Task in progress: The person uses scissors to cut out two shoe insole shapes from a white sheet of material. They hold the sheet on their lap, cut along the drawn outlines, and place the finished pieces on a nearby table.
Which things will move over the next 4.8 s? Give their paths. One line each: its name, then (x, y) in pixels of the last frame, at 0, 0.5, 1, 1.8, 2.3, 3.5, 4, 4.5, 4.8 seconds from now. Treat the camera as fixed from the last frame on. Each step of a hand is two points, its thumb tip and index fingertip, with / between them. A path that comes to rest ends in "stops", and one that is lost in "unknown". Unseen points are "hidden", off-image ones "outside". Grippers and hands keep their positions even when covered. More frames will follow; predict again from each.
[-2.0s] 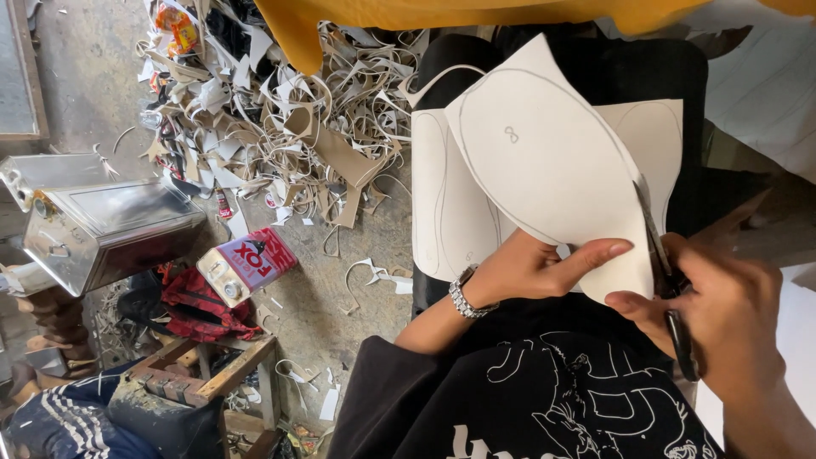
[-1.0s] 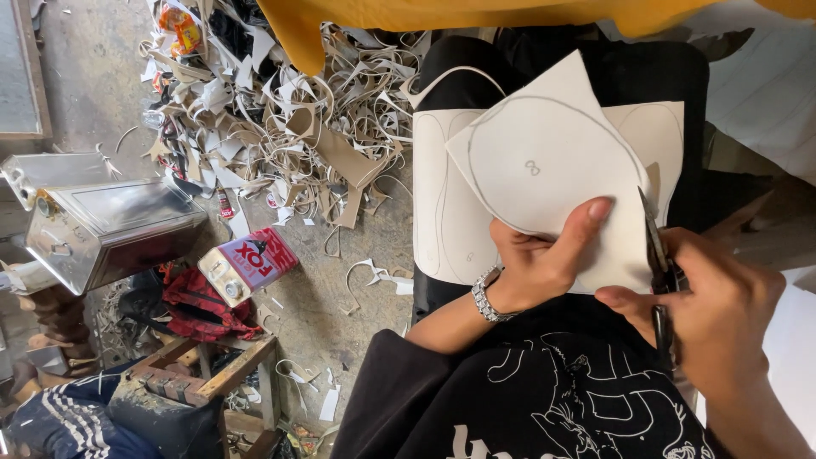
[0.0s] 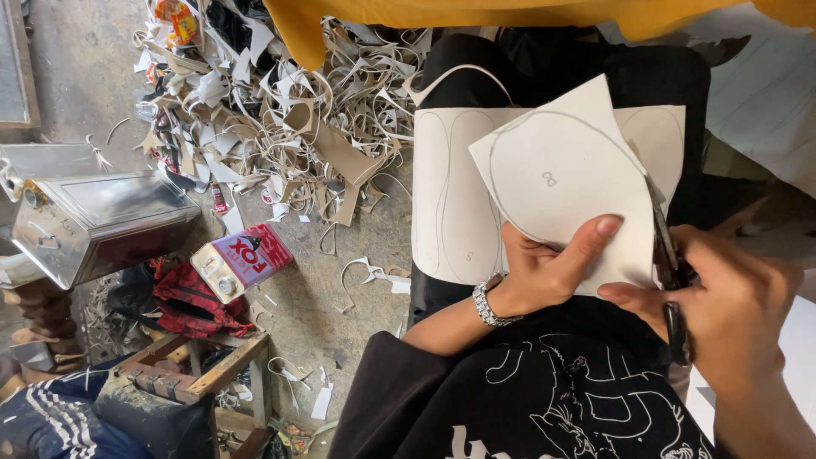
black-handled metal scissors: (667, 260) (663, 269) (658, 271) (676, 270) (681, 269) (676, 273) (677, 270) (674, 272) (672, 266)
white insole piece marked 8: (567, 189) (566, 195) (567, 208) (590, 227) (597, 236) (585, 263) (563, 273) (550, 283) (538, 281)
left hand: (612, 226)/(580, 256) (591, 234)/(570, 235) (594, 225)/(562, 246) (610, 244)/(581, 260) (612, 253)/(592, 257) (590, 251)/(556, 265) (581, 263)/(572, 267) (582, 268)/(569, 277) (573, 265)/(535, 276)
right hand: (599, 294)/(665, 264) (602, 297)/(657, 277) (598, 299)/(649, 271) (610, 308)/(668, 268) (612, 301)/(682, 281) (607, 310)/(680, 270) (609, 310)/(710, 295) (610, 312)/(704, 295) (606, 307)/(703, 286)

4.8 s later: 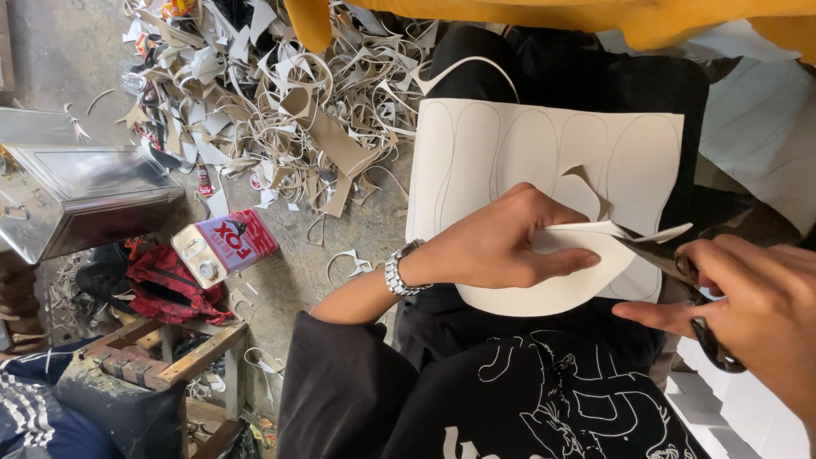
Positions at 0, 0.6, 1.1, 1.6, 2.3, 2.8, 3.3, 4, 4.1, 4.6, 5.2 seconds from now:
black-handled metal scissors: (681, 270) (676, 272) (673, 286) (689, 288) (698, 290) (702, 283) (695, 276) (698, 275) (698, 273) (698, 270) (686, 266)
white insole piece marked 8: (557, 275) (552, 233) (530, 260) (530, 255) (509, 238) (502, 230) (531, 214) (528, 207) (525, 207) (541, 204) (543, 198)
left hand: (596, 261)/(553, 271) (596, 311)/(613, 295) (634, 249)/(634, 293) (605, 271)/(628, 265) (578, 262)/(621, 266) (575, 260)/(621, 272) (572, 246)/(604, 247) (578, 253)/(616, 255) (574, 252)/(614, 255) (595, 265)/(623, 251) (606, 248)/(592, 268)
right hand: (613, 307)/(709, 292) (609, 289)/(666, 280) (609, 311)/(659, 284) (610, 309)/(680, 284) (620, 325)/(704, 293) (624, 320)/(715, 302) (621, 313)/(713, 297) (622, 317)/(704, 288) (623, 314)/(698, 280) (628, 307)/(725, 291) (618, 307)/(707, 289)

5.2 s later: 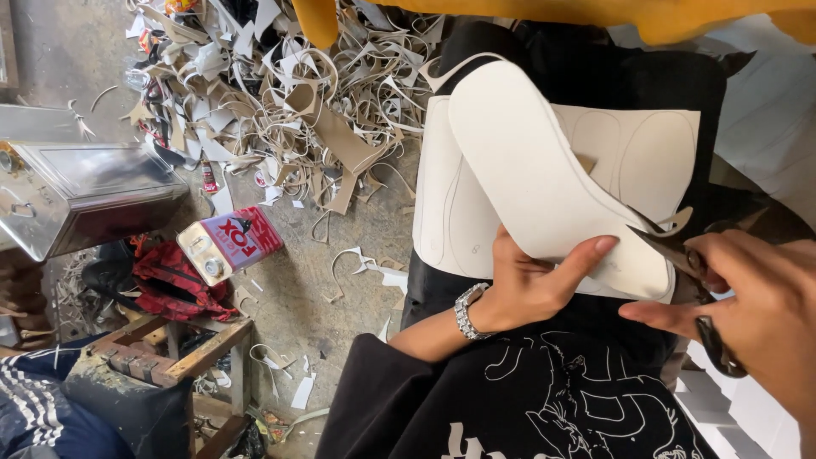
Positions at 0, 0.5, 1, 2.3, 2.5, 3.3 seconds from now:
black-handled metal scissors: (691, 263) (699, 263) (693, 269) (633, 313) (626, 305) (627, 311)
white insole piece marked 8: (546, 194) (561, 182) (562, 196) (584, 212) (587, 219) (589, 247)
left hand: (609, 245)/(595, 264) (616, 244)/(570, 277) (623, 256)/(611, 266) (583, 241)/(539, 267) (585, 247)/(532, 272) (623, 253)/(559, 288)
right hand: (621, 305)/(712, 286) (628, 311)/(726, 286) (623, 320)/(714, 287) (582, 355)/(636, 313) (578, 312)/(624, 306) (600, 300)/(621, 309)

